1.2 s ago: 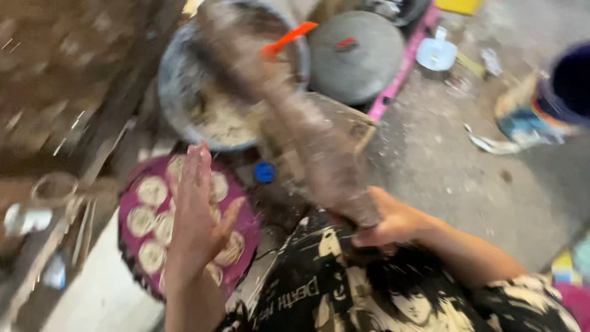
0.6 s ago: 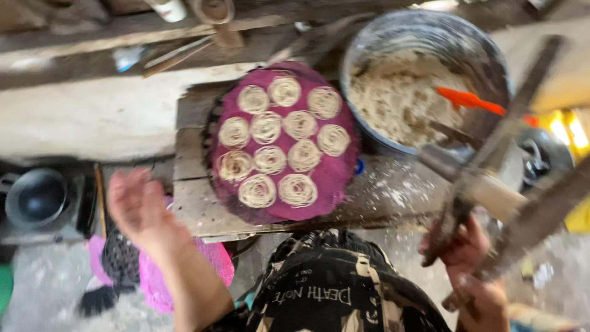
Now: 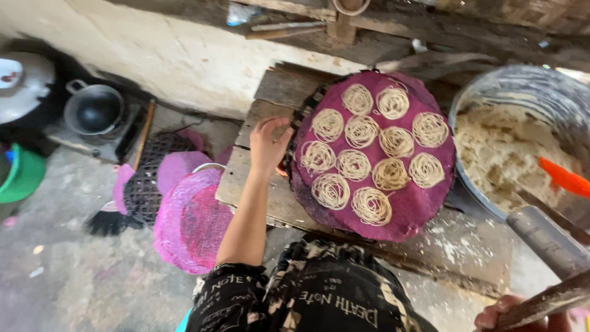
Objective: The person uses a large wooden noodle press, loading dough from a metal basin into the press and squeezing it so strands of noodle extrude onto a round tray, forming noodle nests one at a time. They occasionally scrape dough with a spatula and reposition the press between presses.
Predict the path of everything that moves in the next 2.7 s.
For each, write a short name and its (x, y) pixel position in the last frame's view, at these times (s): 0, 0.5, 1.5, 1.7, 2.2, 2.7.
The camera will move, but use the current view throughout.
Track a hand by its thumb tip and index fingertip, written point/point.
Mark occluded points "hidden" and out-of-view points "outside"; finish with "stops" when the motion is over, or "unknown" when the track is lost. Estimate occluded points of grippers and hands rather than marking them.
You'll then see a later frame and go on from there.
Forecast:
wooden noodle press: (560, 258) (532, 309) (474, 264) (473, 260) (444, 221) (444, 221)
small jar with blue lid: (428, 206) (428, 206) (428, 206) (429, 201) (480, 284) (491, 301)
left hand: (288, 132)/(283, 123) (292, 156)/(287, 145) (429, 214)/(422, 187) (423, 217)/(415, 188) (465, 296)/(447, 230) (472, 303)/(474, 233)
right hand: (561, 304)/(510, 306) outside/(504, 328) (476, 281)/(478, 250) (471, 282)/(478, 249) (446, 259)/(454, 223) (462, 290)/(455, 248)

